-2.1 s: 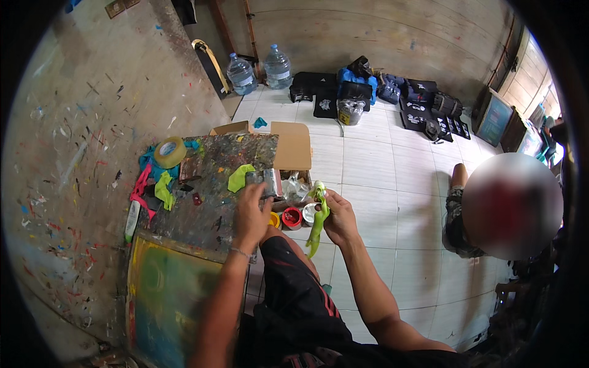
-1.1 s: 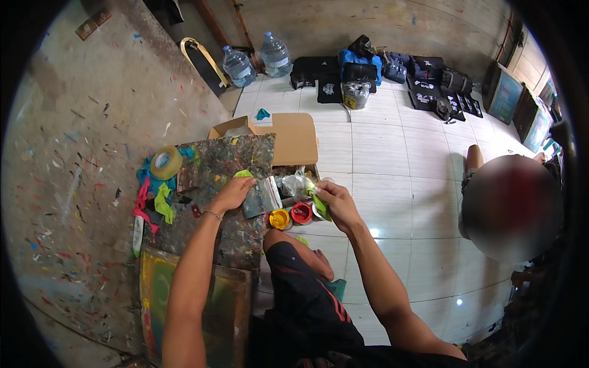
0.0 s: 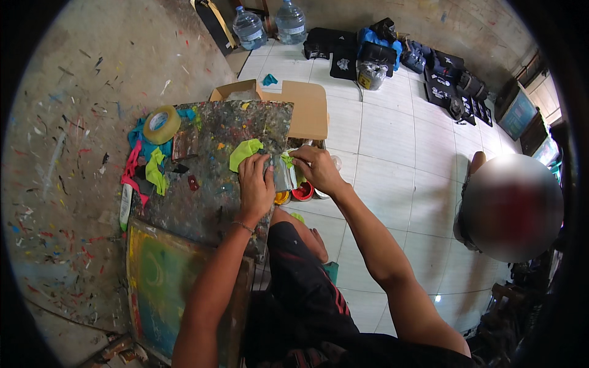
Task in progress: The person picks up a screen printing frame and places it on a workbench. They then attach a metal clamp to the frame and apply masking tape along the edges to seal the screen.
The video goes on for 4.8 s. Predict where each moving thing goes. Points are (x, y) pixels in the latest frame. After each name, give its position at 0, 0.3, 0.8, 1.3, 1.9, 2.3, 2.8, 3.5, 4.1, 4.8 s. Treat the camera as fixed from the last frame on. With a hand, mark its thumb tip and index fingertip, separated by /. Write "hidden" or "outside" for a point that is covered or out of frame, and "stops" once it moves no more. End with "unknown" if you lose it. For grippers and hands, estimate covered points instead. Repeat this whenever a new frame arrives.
ink-stained lime green rag: (288, 164) (291, 185) (291, 172) (290, 163) (288, 156) (296, 189) (293, 185) (290, 176) (281, 152) (296, 175)
right hand: (295, 162)/(292, 155) (298, 186)/(296, 180) (296, 182)/(295, 169) (291, 161)/(291, 157) (292, 159)/(291, 154) (292, 164)/(294, 160) (298, 189)/(297, 183) (296, 182)/(295, 172) (289, 153)/(290, 151) (293, 182)/(296, 182)

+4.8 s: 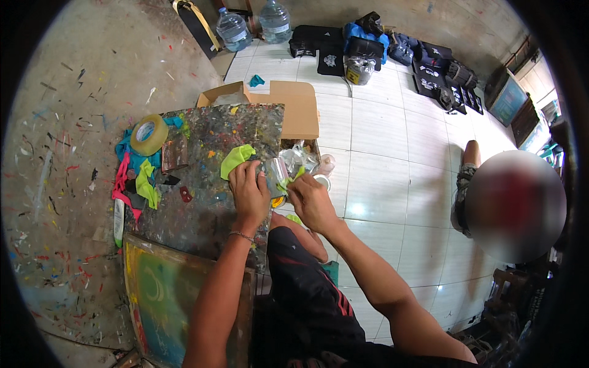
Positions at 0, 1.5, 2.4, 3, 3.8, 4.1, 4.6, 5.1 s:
ink-stained lime green rag: (292, 179) (272, 155) (270, 152) (279, 152) (283, 163) (285, 169) (288, 181) (291, 186)
right hand: (289, 186)/(292, 187) (281, 162)/(282, 163) (281, 152)/(279, 150) (280, 132)/(279, 130) (287, 172)/(288, 169) (289, 182)/(287, 178) (292, 194)/(292, 190) (296, 195)/(297, 190)

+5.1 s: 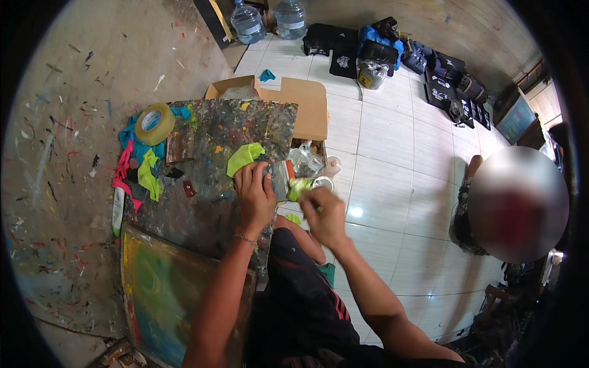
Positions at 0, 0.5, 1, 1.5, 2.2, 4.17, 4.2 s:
ink-stained lime green rag: (298, 189) (294, 189) (294, 167) (288, 154) (284, 164) (281, 164) (277, 159)
left hand: (267, 177)/(265, 164) (264, 174)/(261, 161) (264, 173)/(261, 161) (263, 172)/(260, 160) (263, 174)/(259, 161) (281, 202)/(256, 165) (281, 202)/(256, 165)
right hand: (303, 199)/(304, 193) (295, 186)/(298, 185) (300, 167)/(303, 166) (296, 155)/(300, 156) (288, 167)/(293, 169) (286, 170)/(290, 168) (282, 164)/(286, 162)

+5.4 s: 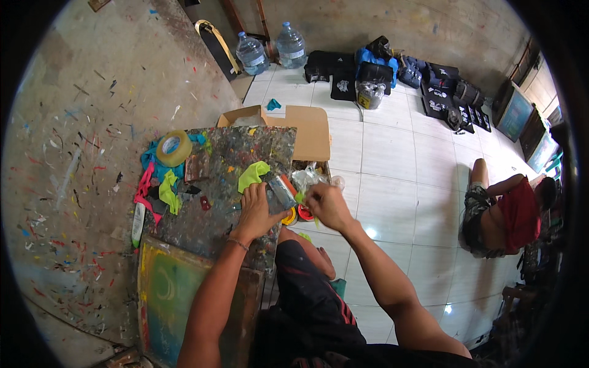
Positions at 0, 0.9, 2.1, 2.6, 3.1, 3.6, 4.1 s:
ink-stained lime green rag: (301, 198) (327, 186) hidden hidden hidden hidden hidden
small metal squeegee with orange blade: (281, 192) (281, 195) (144, 176) (149, 187) stops
lime green cloth strip: (168, 191) (168, 191) (168, 191) (169, 197) (148, 246) (156, 260) (145, 244)
left hand: (287, 213)/(263, 182) (288, 217)/(263, 185) (155, 174)/(132, 185) (159, 227)/(145, 224) (143, 244)/(148, 235) (127, 235)/(136, 228) (106, 205)/(121, 209)
right hand: (309, 200)/(311, 199) (331, 187)/(336, 184) (357, 217)/(359, 218) (177, 188)/(176, 176) (157, 235)/(156, 231) (143, 252)/(140, 246) (116, 224)/(121, 222)

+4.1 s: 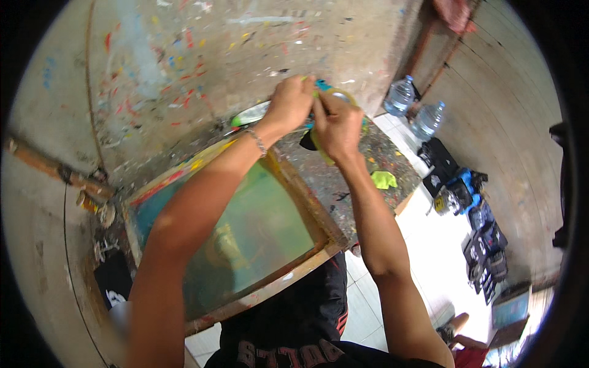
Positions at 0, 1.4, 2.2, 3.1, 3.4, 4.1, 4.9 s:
lime green cloth strip: (318, 138) (310, 120) stops
metal clamp: (105, 248) (105, 248) (103, 250) (211, 155) (212, 163) (206, 155) (210, 154)
left hand: (312, 78)/(307, 94) (201, 170)/(193, 158) (222, 152)/(213, 142) (198, 164)/(191, 146) (217, 162)/(212, 157) (209, 150)/(204, 149) (215, 153)/(208, 150)
right hand: (315, 100)/(318, 103) (244, 139)/(240, 134) (119, 246)/(115, 239) (227, 139)/(224, 138) (213, 148)/(212, 151) (198, 143)/(204, 140) (194, 147)/(200, 143)

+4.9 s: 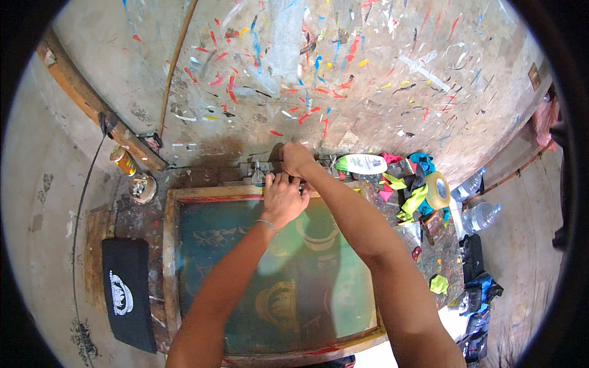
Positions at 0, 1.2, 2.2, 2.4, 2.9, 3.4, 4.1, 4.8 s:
right hand: (278, 162)/(285, 160) (275, 148)/(278, 146) (276, 154)/(284, 148) (273, 151)/(284, 152) (284, 156)/(284, 164) (284, 153)/(288, 152) (285, 165)/(288, 168) (287, 166)/(288, 166)

